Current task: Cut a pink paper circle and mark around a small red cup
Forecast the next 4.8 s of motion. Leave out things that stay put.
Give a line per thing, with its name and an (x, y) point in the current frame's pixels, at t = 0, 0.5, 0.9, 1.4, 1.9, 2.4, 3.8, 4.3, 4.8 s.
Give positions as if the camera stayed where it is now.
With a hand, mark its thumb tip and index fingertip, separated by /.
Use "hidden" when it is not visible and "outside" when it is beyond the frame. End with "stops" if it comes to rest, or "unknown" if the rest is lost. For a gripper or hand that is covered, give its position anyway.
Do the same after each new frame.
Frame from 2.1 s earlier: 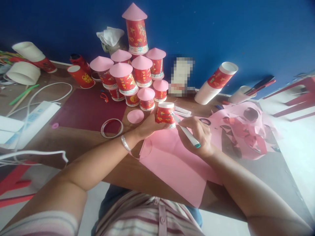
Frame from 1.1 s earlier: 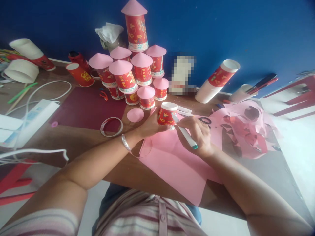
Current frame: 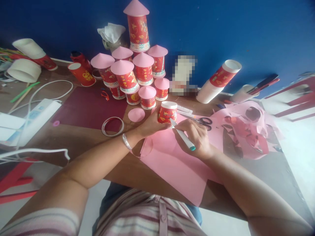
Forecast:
white marker with green end: (184, 136) (183, 135) (192, 135) (185, 121) (187, 124) (173, 128) (187, 138) (185, 137) (184, 136)
right hand: (178, 130)/(175, 132) (179, 131)/(175, 132) (182, 125)/(178, 126) (180, 122)/(177, 117) (183, 121)/(178, 121) (172, 130)/(169, 134) (178, 129)/(174, 125) (177, 127)/(173, 126) (178, 126)/(174, 123)

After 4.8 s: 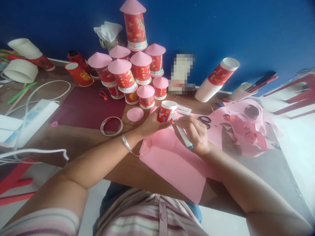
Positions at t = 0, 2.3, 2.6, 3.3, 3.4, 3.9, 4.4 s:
white marker with green end: (183, 134) (184, 134) (186, 131) (189, 130) (190, 130) (192, 129) (193, 129)
right hand: (177, 125)/(172, 122) (177, 125)/(172, 122) (179, 123)/(173, 120) (180, 121)/(178, 120) (181, 120)/(178, 120) (182, 119)/(179, 120) (180, 120)/(180, 121)

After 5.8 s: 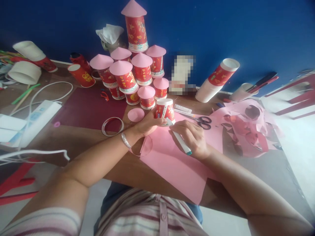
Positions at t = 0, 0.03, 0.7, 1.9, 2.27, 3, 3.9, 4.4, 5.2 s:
white marker with green end: (180, 139) (180, 139) (178, 137) (184, 135) (186, 133) (189, 133) (187, 131) (184, 135) (185, 129)
left hand: (170, 120)/(167, 117) (170, 121)/(168, 117) (172, 123)/(170, 115) (169, 120)/(169, 113) (167, 120)/(169, 111) (166, 119)/(170, 112) (166, 119)/(171, 110) (170, 119)/(171, 112) (176, 122)/(171, 109)
right hand: (172, 131)/(168, 130) (172, 131)/(167, 130) (173, 130)/(166, 126) (178, 125)/(172, 124) (179, 124)/(174, 123) (179, 123)/(176, 122) (181, 123)/(177, 120) (176, 128)/(174, 124) (179, 124)/(174, 121)

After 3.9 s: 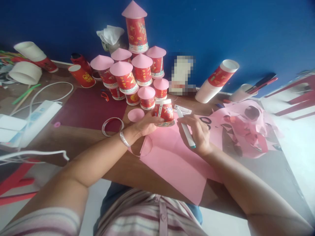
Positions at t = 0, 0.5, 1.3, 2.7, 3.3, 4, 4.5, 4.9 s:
white marker with green end: (187, 131) (184, 135) (184, 130) (176, 151) (180, 139) (179, 139) (181, 137) (183, 135)
left hand: (166, 120)/(171, 110) (170, 119)/(171, 113) (175, 122)/(171, 109) (165, 117)/(166, 99) (176, 127)/(168, 112) (179, 129)/(167, 115) (178, 128)/(169, 113) (177, 127)/(169, 112)
right hand: (181, 123)/(177, 120) (175, 128)/(173, 125) (179, 124)/(174, 121) (170, 144)/(168, 146) (172, 130)/(170, 130) (172, 130)/(169, 129) (174, 129)/(171, 128) (177, 127)/(173, 124)

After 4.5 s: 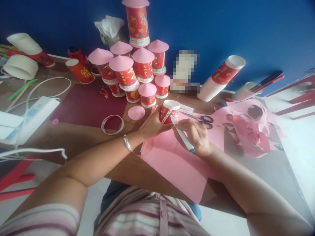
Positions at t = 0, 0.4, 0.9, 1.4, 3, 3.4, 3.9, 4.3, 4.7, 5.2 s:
white marker with green end: (183, 136) (185, 134) (187, 133) (188, 133) (187, 134) (185, 136) (184, 136) (190, 134) (193, 122) (187, 122)
right hand: (176, 127)/(173, 127) (179, 125)/(175, 123) (181, 123)/(178, 126) (181, 122)/(179, 125) (182, 124)/(177, 123) (179, 125)/(174, 126) (177, 126)/(173, 127) (180, 124)/(177, 124) (184, 120)/(178, 116) (174, 122)/(175, 118)

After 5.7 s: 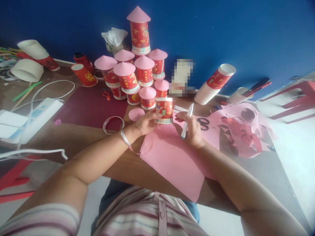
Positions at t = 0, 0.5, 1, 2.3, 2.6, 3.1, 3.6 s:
small red patterned paper cup: (164, 110) (165, 111) (163, 113) (172, 132) stops
white marker with green end: (187, 121) (184, 123) (183, 124) (186, 119) (194, 118) stops
left hand: (164, 115)/(168, 110) (164, 113)/(171, 110) (162, 112)/(170, 108) (169, 117)/(169, 114) (168, 119)/(169, 114) (172, 116)/(171, 116) (172, 112)/(168, 111)
right hand: (173, 124)/(175, 116) (174, 122)/(172, 121) (173, 123)/(172, 124) (181, 116)/(178, 108) (184, 111)/(184, 112) (183, 111)/(184, 111) (189, 110)/(183, 113)

